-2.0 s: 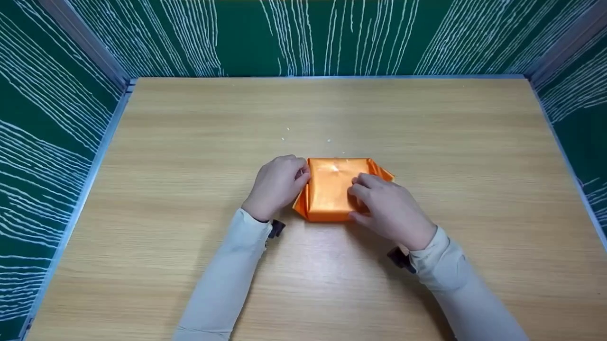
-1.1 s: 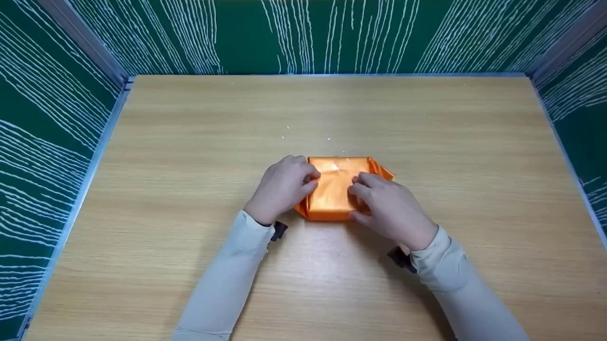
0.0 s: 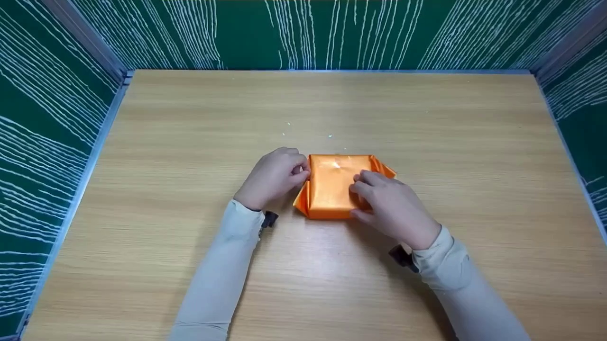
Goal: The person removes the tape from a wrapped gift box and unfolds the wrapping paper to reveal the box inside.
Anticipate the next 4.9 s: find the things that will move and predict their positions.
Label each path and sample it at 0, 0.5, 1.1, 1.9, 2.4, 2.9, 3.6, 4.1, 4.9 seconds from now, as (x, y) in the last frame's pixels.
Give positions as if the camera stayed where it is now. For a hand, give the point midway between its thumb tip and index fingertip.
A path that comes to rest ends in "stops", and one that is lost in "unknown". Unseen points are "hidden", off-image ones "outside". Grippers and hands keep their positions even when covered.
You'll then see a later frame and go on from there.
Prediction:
left hand: (319, 172) (317, 170) (325, 175) (320, 171) (320, 171) (307, 167) (294, 170) (339, 178) (341, 179)

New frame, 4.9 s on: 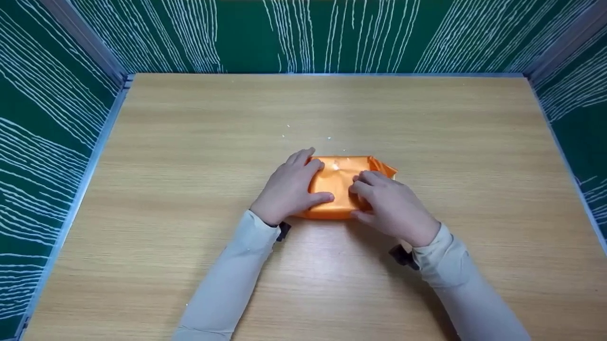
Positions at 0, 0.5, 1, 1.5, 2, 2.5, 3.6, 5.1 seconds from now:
orange wrapping paper with pale yellow backing: (340, 188) (343, 195) (342, 202) (344, 202) (344, 202) (343, 201) (348, 196) (345, 192)
left hand: (341, 180) (345, 183) (349, 192) (349, 192) (348, 193) (349, 192) (350, 183) (339, 174)
right hand: (362, 204) (364, 174) (357, 176) (356, 169) (355, 169) (356, 167) (372, 200) (374, 184)

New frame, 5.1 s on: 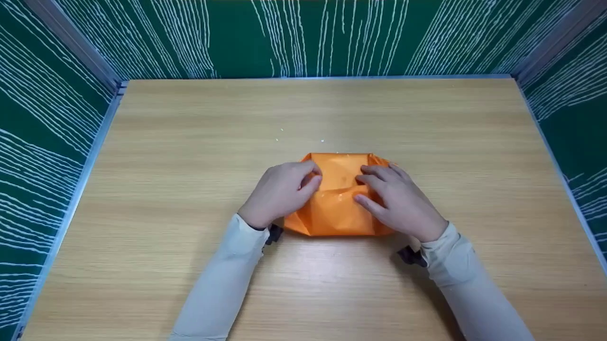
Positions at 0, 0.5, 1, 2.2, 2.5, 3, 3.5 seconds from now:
orange wrapping paper with pale yellow backing: (339, 194) (338, 198) (339, 196) (344, 219) stops
left hand: (332, 176) (307, 220) (312, 211) (315, 187) (313, 165) (314, 176) (317, 225)
right hand: (367, 186) (370, 183) (371, 187) (392, 170) (396, 180) (393, 192) (392, 222)

